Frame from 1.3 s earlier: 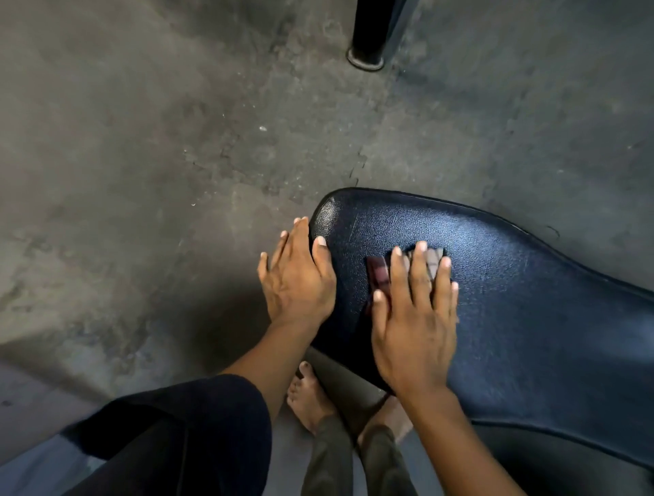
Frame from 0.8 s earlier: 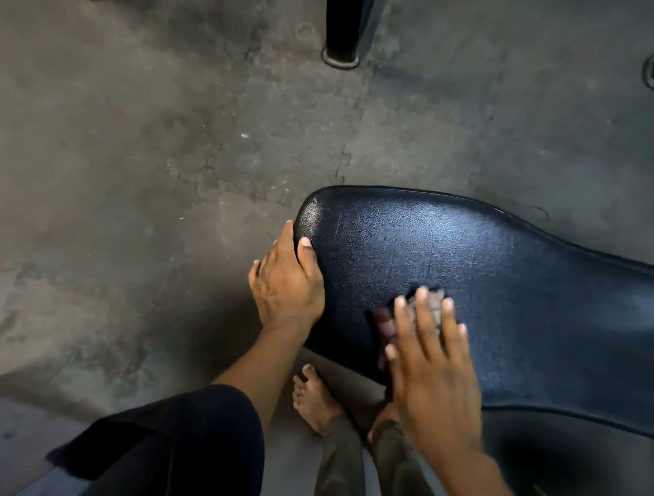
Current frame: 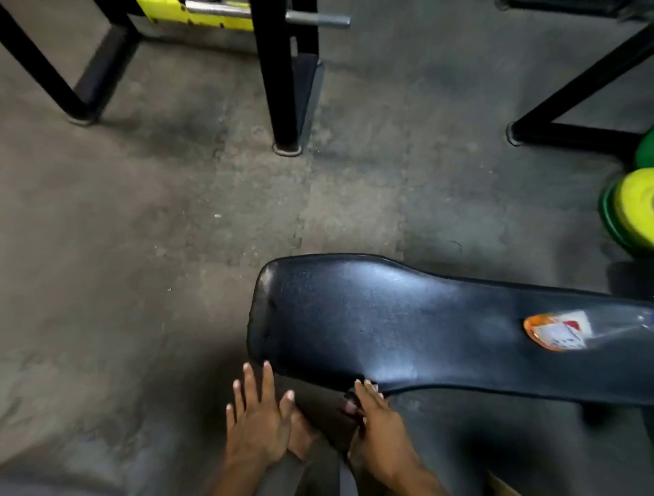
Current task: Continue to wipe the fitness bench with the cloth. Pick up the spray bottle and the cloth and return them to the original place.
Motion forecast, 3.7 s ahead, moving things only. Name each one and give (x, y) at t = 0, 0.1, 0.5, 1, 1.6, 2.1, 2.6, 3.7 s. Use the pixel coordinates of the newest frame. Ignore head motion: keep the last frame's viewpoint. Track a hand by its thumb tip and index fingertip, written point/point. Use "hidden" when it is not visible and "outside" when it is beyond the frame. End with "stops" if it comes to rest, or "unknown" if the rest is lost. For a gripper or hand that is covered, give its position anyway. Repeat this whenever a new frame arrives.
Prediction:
maroon plaid cloth: (357, 403) (373, 410) (479, 445) (605, 456) outside outside outside outside
clear spray bottle with blue trigger: (585, 328) (585, 328) (585, 328) (585, 328) (591, 325) (587, 326) outside outside
left hand: (288, 386)/(263, 357) (309, 403)/(283, 369) (451, 419)/(426, 362) (601, 398)/(576, 340) (620, 326)/(604, 274) (647, 343)/(639, 325) outside outside
right hand: (363, 427)/(360, 375) (386, 434)/(376, 384) (496, 471)/(478, 410) (620, 491)/(605, 427) outside outside outside outside

